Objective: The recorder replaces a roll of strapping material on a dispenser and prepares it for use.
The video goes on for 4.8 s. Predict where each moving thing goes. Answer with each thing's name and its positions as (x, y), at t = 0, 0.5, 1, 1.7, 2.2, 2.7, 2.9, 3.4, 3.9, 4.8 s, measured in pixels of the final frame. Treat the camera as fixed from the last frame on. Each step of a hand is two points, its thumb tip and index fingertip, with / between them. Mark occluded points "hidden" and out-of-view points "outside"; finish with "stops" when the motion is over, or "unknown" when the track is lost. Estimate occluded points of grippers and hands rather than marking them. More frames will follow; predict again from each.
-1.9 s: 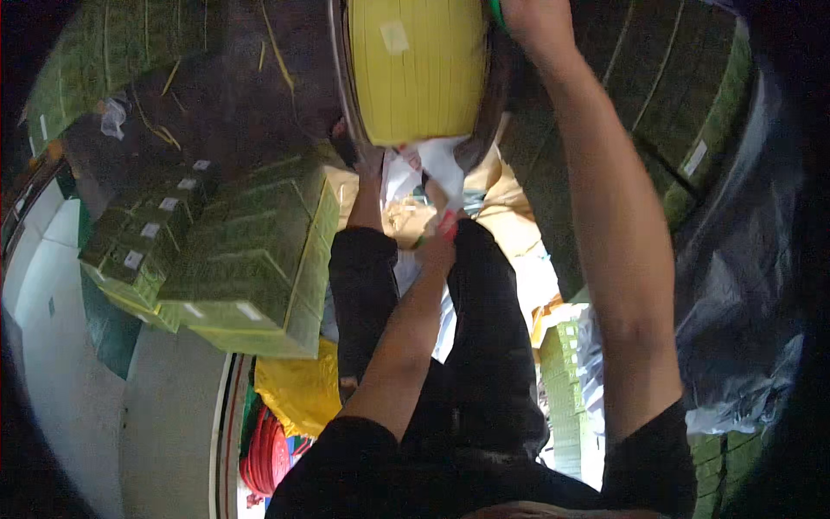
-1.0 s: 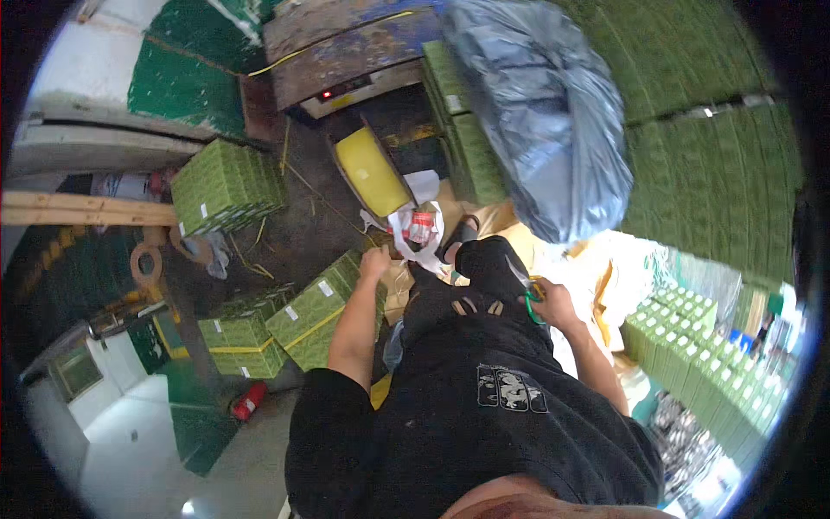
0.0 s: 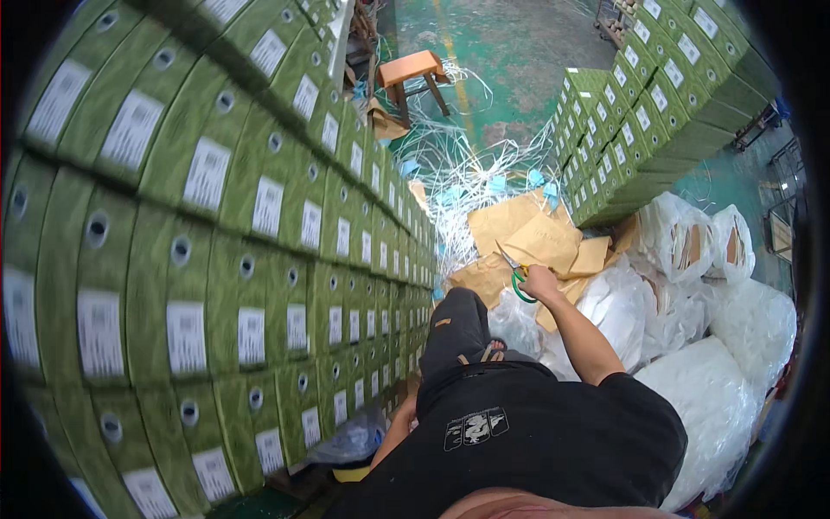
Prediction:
spool of yellow strapping: (353, 475) (353, 475) (353, 475) (353, 475) (353, 475) (353, 475) (353, 475) (353, 475) (350, 467) (296, 502)
green and yellow handled scissors: (517, 271) (444, 137) (339, 92) (310, 96) hidden hidden hidden hidden hidden hidden
left hand: (426, 395)/(424, 400) (396, 314)/(401, 323) (413, 276)/(427, 282) (500, 256)/(515, 246) (541, 282)/(542, 278) (554, 364)/(554, 361) (525, 431)/(524, 425) (407, 510)/(416, 507) (359, 496)/(365, 496) outside
right hand: (522, 285)/(530, 280) (445, 141)/(454, 137) (347, 91)/(348, 92) (382, 140)/(383, 141) (435, 253)/(432, 238) (452, 394)/(448, 385) (433, 457)/(430, 450) (367, 457)/(368, 448) (356, 467)/(355, 456) (274, 493)/(272, 492)

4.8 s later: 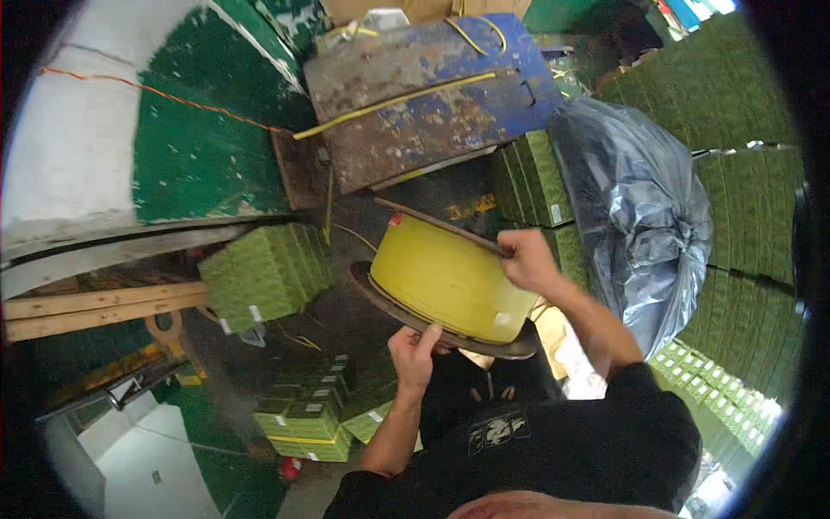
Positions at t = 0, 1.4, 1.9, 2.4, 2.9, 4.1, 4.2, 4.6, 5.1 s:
spool of yellow strapping: (449, 282) (494, 51) (495, 78) (486, 84) (487, 82) (576, 12) (571, 5) outside (610, 36)
left hand: (434, 325)/(437, 329) outside (455, 11)/(473, 4) (456, 12)/(468, 7) (460, 15)/(470, 14) outside outside outside outside
right hand: (506, 259)/(509, 255) outside (518, 70)/(520, 80) (504, 70)/(507, 85) (517, 59)/(519, 78) outside outside outside (630, 32)/(634, 31)

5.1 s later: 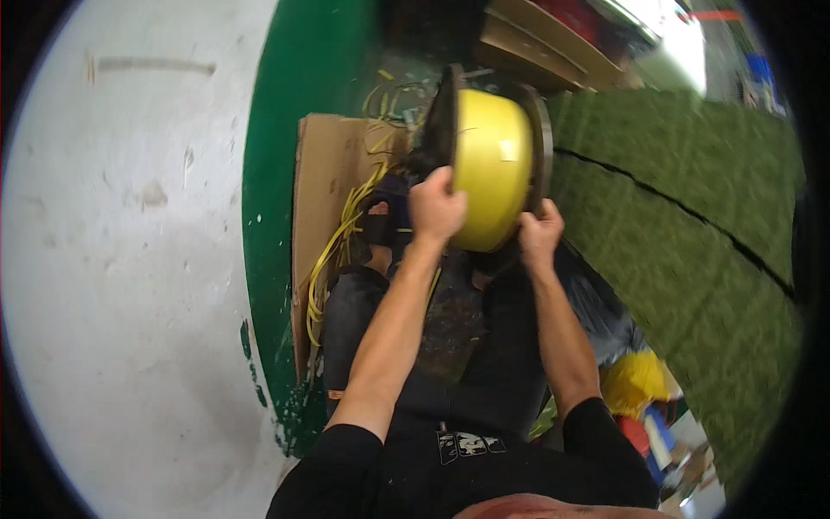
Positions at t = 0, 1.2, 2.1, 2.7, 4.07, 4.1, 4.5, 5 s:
spool of yellow strapping: (490, 169) (482, 116) (486, 117) (477, 111) (478, 118) (478, 118) stops
left hand: (456, 188)/(448, 188) (465, 113)/(465, 110) (470, 111)/(468, 107) (461, 109)/(452, 103) (468, 102)/(454, 92) stops
right hand: (524, 213)/(528, 209) (515, 130)/(513, 128) (513, 128)/(512, 127) (493, 143)/(502, 144) (493, 87)/(497, 89) (491, 87)/(495, 88) (499, 86)/(504, 87) (502, 86)/(499, 80)

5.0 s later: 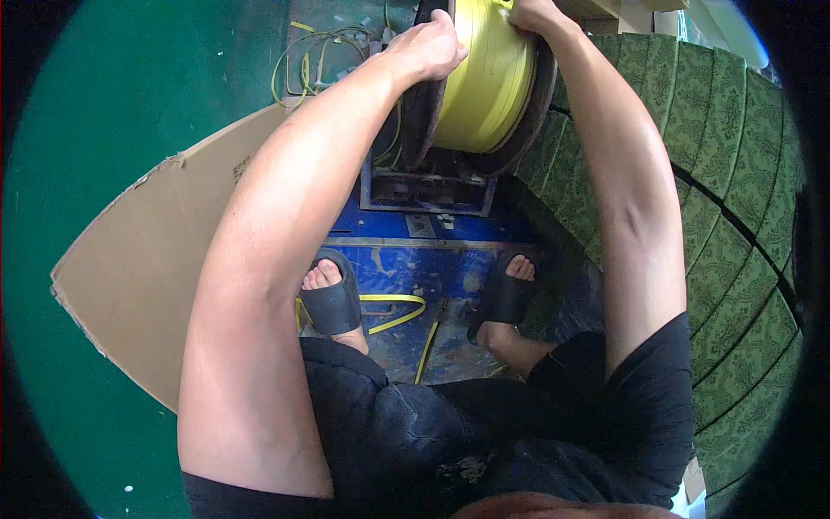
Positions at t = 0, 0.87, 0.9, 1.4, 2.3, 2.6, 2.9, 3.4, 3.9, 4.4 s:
spool of yellow strapping: (482, 80) (483, 80) (483, 81) (484, 79) (478, 92) (473, 98) (472, 94) (479, 100) (483, 106) (469, 103)
left hand: (457, 44)/(429, 29) (458, 44)/(430, 32) (458, 44)/(430, 32) (456, 47)/(430, 34) (451, 55)/(427, 23) (449, 59)/(429, 28) (448, 59)/(428, 27) (454, 173)/(433, 152) (443, 98)/(414, 77) (428, 144)/(415, 130)
right hand: (510, 11)/(502, 1) (509, 17)/(505, 10) (509, 17)/(505, 10) (522, 20)/(522, 18) (475, 164)/(486, 159) (453, 152)/(477, 154) (443, 159)/(452, 157) (407, 271)/(403, 266) (391, 340)/(386, 331) (460, 209)/(458, 203)

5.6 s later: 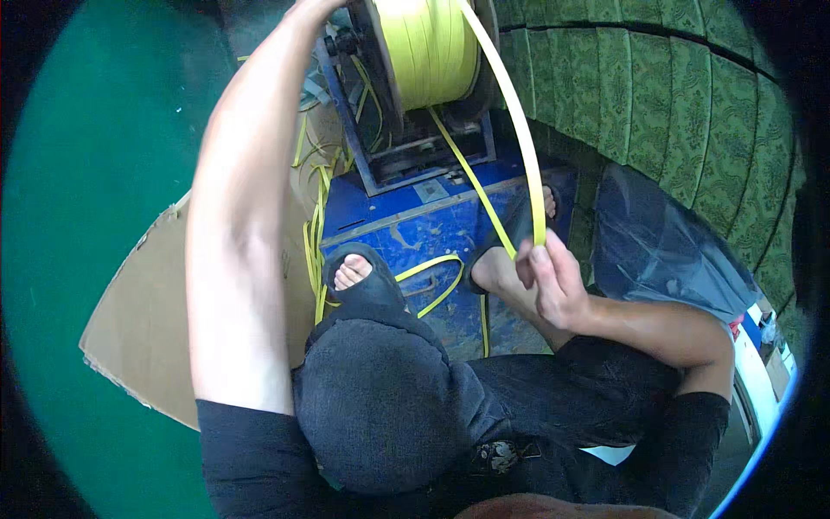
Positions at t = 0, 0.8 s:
right hand: (533, 247)/(526, 260) (513, 237)/(496, 247)

